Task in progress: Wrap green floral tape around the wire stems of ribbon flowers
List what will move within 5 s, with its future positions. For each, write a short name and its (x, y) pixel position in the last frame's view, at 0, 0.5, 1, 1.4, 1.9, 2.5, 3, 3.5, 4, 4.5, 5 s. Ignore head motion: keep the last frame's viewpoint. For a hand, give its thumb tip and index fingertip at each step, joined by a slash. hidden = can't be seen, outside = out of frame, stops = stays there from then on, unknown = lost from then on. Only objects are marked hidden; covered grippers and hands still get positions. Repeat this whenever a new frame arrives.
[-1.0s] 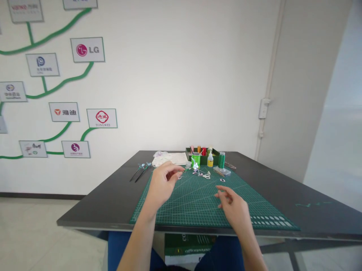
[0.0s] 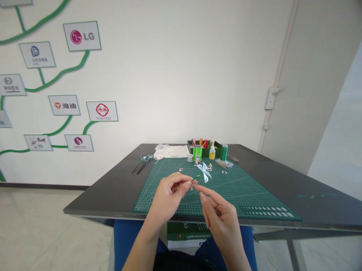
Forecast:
pale blue ribbon flower on wire stem: (201, 175) (203, 175) (204, 178) (210, 192) (205, 182) stops
left hand: (192, 182)/(197, 187) (196, 183)/(197, 187) (193, 184)/(197, 188) (200, 193)/(202, 200) (191, 186)/(196, 191) (188, 182)/(194, 186) (191, 186)/(194, 190) (197, 188)/(196, 195) (196, 183)/(197, 189) (197, 187)/(195, 192) (195, 186)/(195, 191)
right hand: (199, 194)/(189, 188) (202, 196)/(191, 189) (204, 194)/(194, 190) (207, 191)/(196, 191) (202, 195)/(191, 192) (201, 204)/(188, 199) (206, 205)/(192, 202) stops

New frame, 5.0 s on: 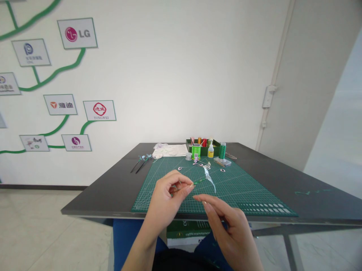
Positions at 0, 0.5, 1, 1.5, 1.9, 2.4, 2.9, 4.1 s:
pale blue ribbon flower on wire stem: (204, 179) (205, 182) (210, 189) (202, 171) (200, 171) (207, 170) (196, 161) (199, 160)
left hand: (193, 185)/(194, 190) (192, 186)/(193, 191) (197, 190)/(198, 198) (188, 172)/(192, 177) (188, 171)/(192, 176) (192, 170)/(195, 176) (183, 160)/(186, 166) (185, 161)/(187, 166)
right hand: (205, 202)/(191, 198) (208, 201)/(195, 198) (203, 185)/(194, 188) (202, 195)/(192, 198) (202, 180)/(189, 186) (197, 147)/(189, 149) (197, 191)/(186, 193) (199, 156)/(187, 154)

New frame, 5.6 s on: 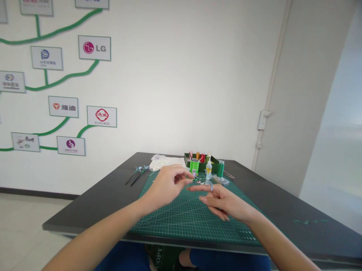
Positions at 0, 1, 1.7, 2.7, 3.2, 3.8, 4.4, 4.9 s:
pale blue ribbon flower on wire stem: (203, 181) (200, 175) (201, 181) (194, 174) (192, 173) (189, 182) (193, 186) (195, 187)
left hand: (189, 180)/(193, 184) (187, 176)/(189, 183) (188, 177)/(192, 184) (185, 173)/(188, 174) (182, 175)/(186, 175) (180, 185)/(185, 187) (184, 191)/(188, 192) (181, 190)/(186, 193)
right hand: (197, 198)/(185, 192) (209, 196)/(190, 190) (205, 169)/(189, 169) (198, 180)/(197, 180) (218, 182)/(217, 182) (184, 198)/(180, 188) (190, 200)/(184, 198) (192, 210)/(183, 210)

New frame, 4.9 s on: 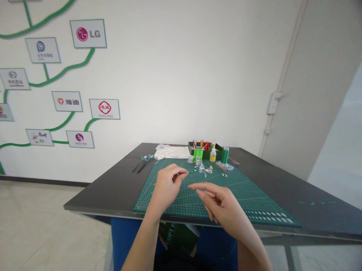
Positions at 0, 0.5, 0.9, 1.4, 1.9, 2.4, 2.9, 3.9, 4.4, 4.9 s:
pale blue ribbon flower on wire stem: (198, 171) (204, 180) (206, 181) (193, 167) (201, 173) (204, 177) (201, 174) (196, 168) (195, 169) (176, 158)
left hand: (184, 173)/(189, 176) (190, 180)/(196, 184) (191, 179)/(198, 184) (179, 169)/(185, 169) (186, 173)/(192, 177) (189, 176)/(195, 182) (187, 174)/(192, 180) (186, 175)/(191, 175) (186, 176)/(191, 176) (176, 166)/(173, 163)
right hand: (195, 191)/(187, 191) (202, 168)/(189, 168) (197, 156)/(188, 157) (195, 194)/(187, 196) (211, 218)/(197, 222) (203, 156)/(190, 155) (196, 174)/(188, 175) (216, 185)/(216, 184) (185, 200)/(188, 178) (214, 189)/(207, 195)

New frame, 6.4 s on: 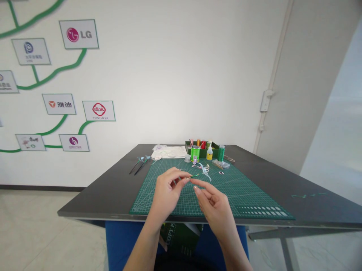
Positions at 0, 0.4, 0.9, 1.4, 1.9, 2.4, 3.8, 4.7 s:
pale blue ribbon flower on wire stem: (199, 174) (202, 177) (201, 177) (201, 179) (205, 185) (205, 183) (204, 185) (198, 170)
left hand: (189, 177)/(194, 180) (190, 180)/(195, 183) (186, 179)/(191, 182) (185, 179)/(192, 182) (190, 183)/(196, 187) (189, 180)/(196, 185) (187, 182)/(193, 189) (185, 175)/(191, 176)
right hand: (192, 186)/(187, 183) (197, 186)/(191, 187) (197, 193)/(190, 196) (197, 204)/(188, 210) (204, 168)/(191, 171) unknown

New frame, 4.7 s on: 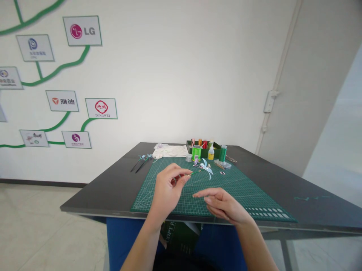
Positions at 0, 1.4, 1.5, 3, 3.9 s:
pale blue ribbon flower on wire stem: (201, 169) (202, 175) (203, 176) (199, 176) (204, 181)
left hand: (188, 174)/(194, 176) (187, 177)/(196, 178) (188, 177)/(196, 178) (183, 175)/(189, 182) (189, 180)/(195, 187)
right hand: (203, 199)/(192, 199) (199, 199)/(190, 191) (202, 201)/(191, 196) (196, 189)/(189, 192) (210, 178)/(195, 181)

